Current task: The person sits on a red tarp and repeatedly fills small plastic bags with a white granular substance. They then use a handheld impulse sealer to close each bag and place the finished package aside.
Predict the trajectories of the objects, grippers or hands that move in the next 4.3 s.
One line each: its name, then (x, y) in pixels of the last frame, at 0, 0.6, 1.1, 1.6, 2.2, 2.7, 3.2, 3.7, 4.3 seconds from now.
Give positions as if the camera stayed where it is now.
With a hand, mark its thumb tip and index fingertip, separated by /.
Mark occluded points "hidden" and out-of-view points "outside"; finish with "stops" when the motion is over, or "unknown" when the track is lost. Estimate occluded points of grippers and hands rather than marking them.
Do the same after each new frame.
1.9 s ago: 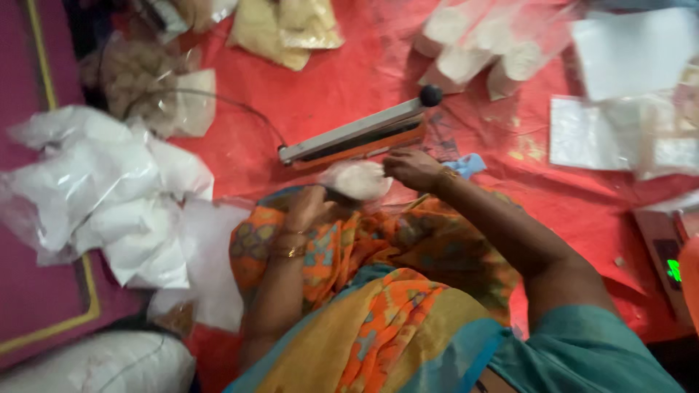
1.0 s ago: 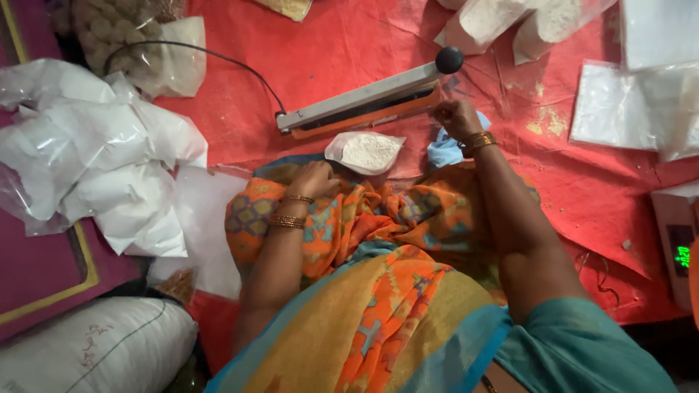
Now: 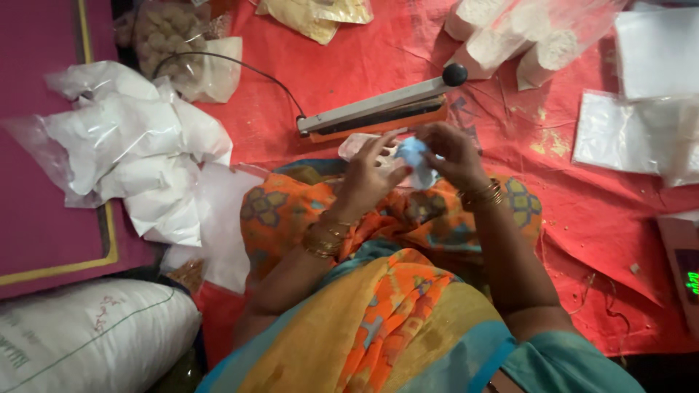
clear bag of white powder: (363, 148) (363, 148) (376, 153) (380, 142) (377, 151) (381, 156) (416, 151) (410, 156) (411, 161)
light blue cloth: (415, 158) (399, 173) (438, 143) (412, 147) (422, 136) (446, 150) (469, 164) (459, 174) (486, 152)
left hand: (407, 166)/(396, 139) (385, 169)/(382, 165) (350, 150)/(355, 145) (356, 147)/(349, 144) (368, 172)/(366, 158) (365, 176)/(363, 171) (395, 144)/(391, 147) (378, 177)/(376, 176) (384, 134)/(384, 136)
right hand: (422, 153)/(419, 133) (440, 147)/(425, 140) (411, 141)/(392, 125) (359, 166)/(364, 167) (399, 170)/(391, 168) (397, 168)/(402, 171) (405, 188)/(400, 184) (391, 200)/(394, 190) (424, 181)/(419, 176)

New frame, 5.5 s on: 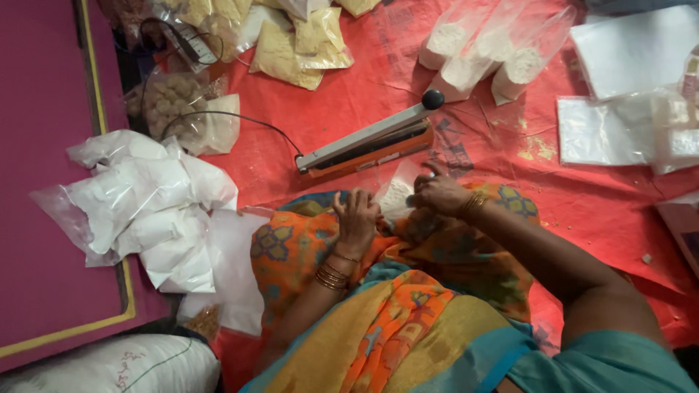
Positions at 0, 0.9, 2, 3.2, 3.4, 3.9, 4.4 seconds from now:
clear bag of white powder: (396, 195) (373, 188) (376, 192) (381, 196) (383, 199) (383, 196) (389, 196)
light blue cloth: (430, 174) (431, 157) (467, 177) (491, 174) stops
left hand: (380, 212)/(375, 211) (345, 184)/(341, 185) (350, 198)/(353, 175) (372, 175)/(375, 175) (360, 176)/(364, 179) (351, 177)/(353, 181) (366, 194)/(370, 193)
right hand: (419, 205)/(413, 206) (439, 170)/(428, 167) (495, 179)/(491, 166) (409, 207)/(409, 203) (427, 199)/(420, 197) (412, 180)/(413, 155) (406, 176)/(406, 178)

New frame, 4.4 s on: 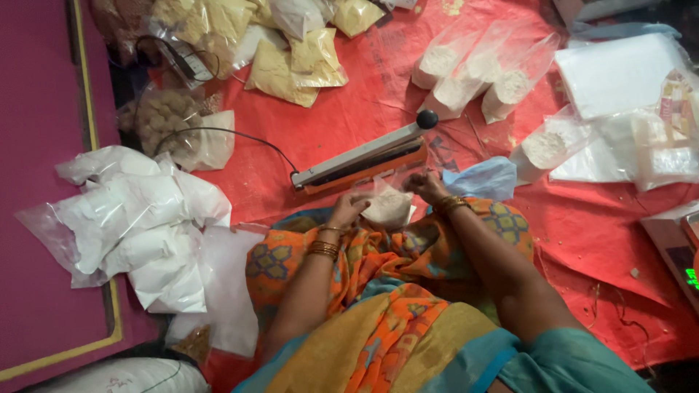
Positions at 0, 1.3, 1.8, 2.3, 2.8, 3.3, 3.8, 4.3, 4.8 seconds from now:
orange and grey impulse sealer: (362, 159) (362, 159) (367, 162) (365, 176) (355, 176) (356, 177) (365, 174) stops
left hand: (365, 203)/(369, 203) (356, 184)/(362, 194) (357, 185)/(362, 193) (355, 188)/(359, 198) (347, 189)/(352, 193) (348, 188)/(353, 193) (353, 183)/(358, 191) stops
right hand: (404, 186)/(404, 188) (416, 174)/(416, 176) (437, 124)/(436, 119) (422, 133)/(425, 130) (413, 135)/(417, 135) (413, 135)/(417, 136) (432, 130)/(428, 129) (392, 172)/(380, 155) (364, 211)/(356, 193)

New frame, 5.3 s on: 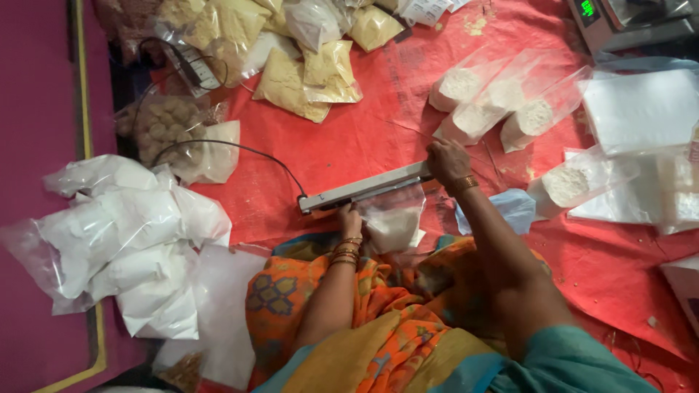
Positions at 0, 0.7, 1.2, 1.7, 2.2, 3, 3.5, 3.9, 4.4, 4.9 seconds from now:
clear bag of white powder: (392, 223) (392, 221) (400, 234) (429, 247) (409, 242) (407, 242) (406, 192) (417, 25) stops
clear bag of white powder: (467, 121) (467, 121) (467, 121) (467, 121) (467, 121) (467, 121) (467, 121) (467, 121) (468, 119) (482, 133)
orange and grey impulse sealer: (369, 188) (364, 187) (376, 183) (376, 183) (376, 183) (378, 182) (362, 188) (385, 184) (381, 185) (377, 182)
left hand: (356, 200)/(361, 203) (355, 198)/(360, 200) (363, 192)/(368, 201) (365, 228)/(373, 222) (363, 227)/(366, 225) (326, 195)/(329, 196) (325, 188)/(330, 186) (334, 192)/(342, 192) (339, 201)/(344, 201) (337, 203)/(341, 206)
right hand: (430, 150)/(428, 150) (426, 151)/(430, 151) (441, 209)/(439, 190) (370, 248)/(370, 237) (461, 208)/(464, 210) (416, 208)/(415, 211) (427, 137)/(409, 155) unknown

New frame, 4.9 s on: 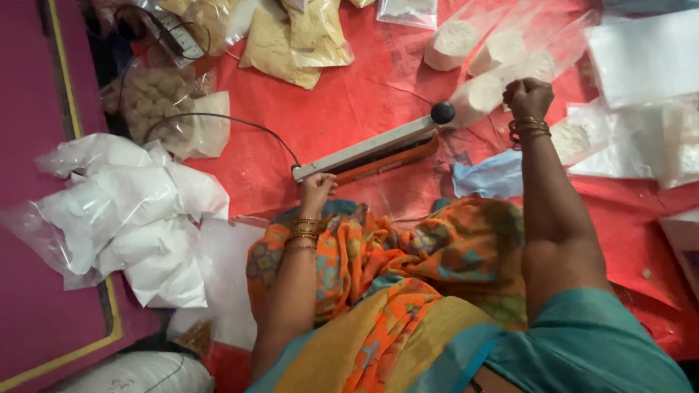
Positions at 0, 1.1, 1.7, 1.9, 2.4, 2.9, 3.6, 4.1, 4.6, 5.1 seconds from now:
clear bag of white powder: (481, 95) (397, 188) (397, 188) (397, 188) (397, 188) (388, 185) (389, 192) (384, 195) (390, 203) (406, 195)
light blue cloth: (489, 177) (483, 176) (484, 162) (445, 163) (437, 215) (412, 183) (434, 179) (433, 203) (430, 193) (436, 215)
left hand: (330, 176)/(334, 179) (341, 192)/(345, 191) (355, 190)/(361, 188) (387, 201)/(391, 175) (425, 235)/(423, 228) (378, 203)/(373, 193) (366, 198)/(363, 199) (385, 220)/(379, 216) (370, 207)/(369, 202) (387, 193)/(387, 193)
right hand: (517, 81)/(508, 86) (500, 158)/(503, 151) (504, 158)/(498, 156) (461, 171)/(458, 179) (438, 187)/(430, 186) (411, 197)/(413, 181) (414, 207)/(413, 202) (390, 220)/(392, 218) (422, 203)/(422, 204) (384, 230)/(386, 226)

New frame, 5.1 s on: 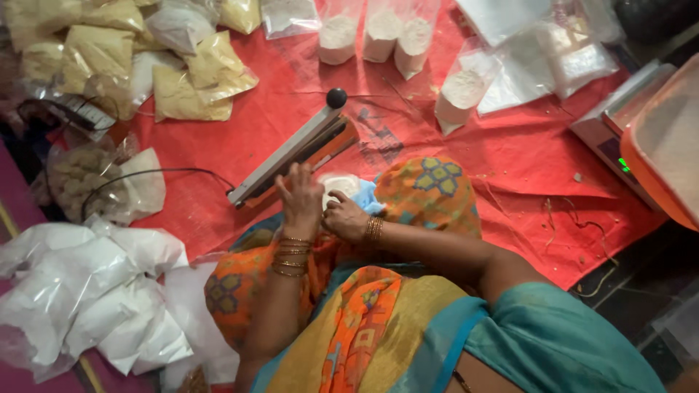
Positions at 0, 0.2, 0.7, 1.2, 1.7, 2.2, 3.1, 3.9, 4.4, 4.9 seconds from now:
clear bag of white powder: (340, 188) (338, 190) (332, 202) (318, 199) (323, 200) (324, 196) (322, 203) (326, 192) stops
light blue cloth: (367, 198) (364, 201) (350, 185) (359, 190) (343, 167) (366, 134) (358, 146) stops
left hand: (316, 191)/(316, 192) (310, 219)/(314, 202) (305, 220)/(303, 214) (296, 198)/(301, 195) (319, 222)/(319, 228) (300, 226)/(283, 203) (290, 205)/(295, 203) (298, 189)/(298, 195) (290, 182)/(296, 188) (288, 182)/(293, 185)
right hand: (328, 227)/(329, 223) (328, 227)/(329, 223) (355, 210)/(355, 205) (346, 226)/(345, 213) (357, 207)/(353, 198) (397, 165)/(387, 143) (346, 180)/(348, 181) (342, 150)/(346, 149) (369, 91)/(358, 92) (330, 99)/(333, 102)

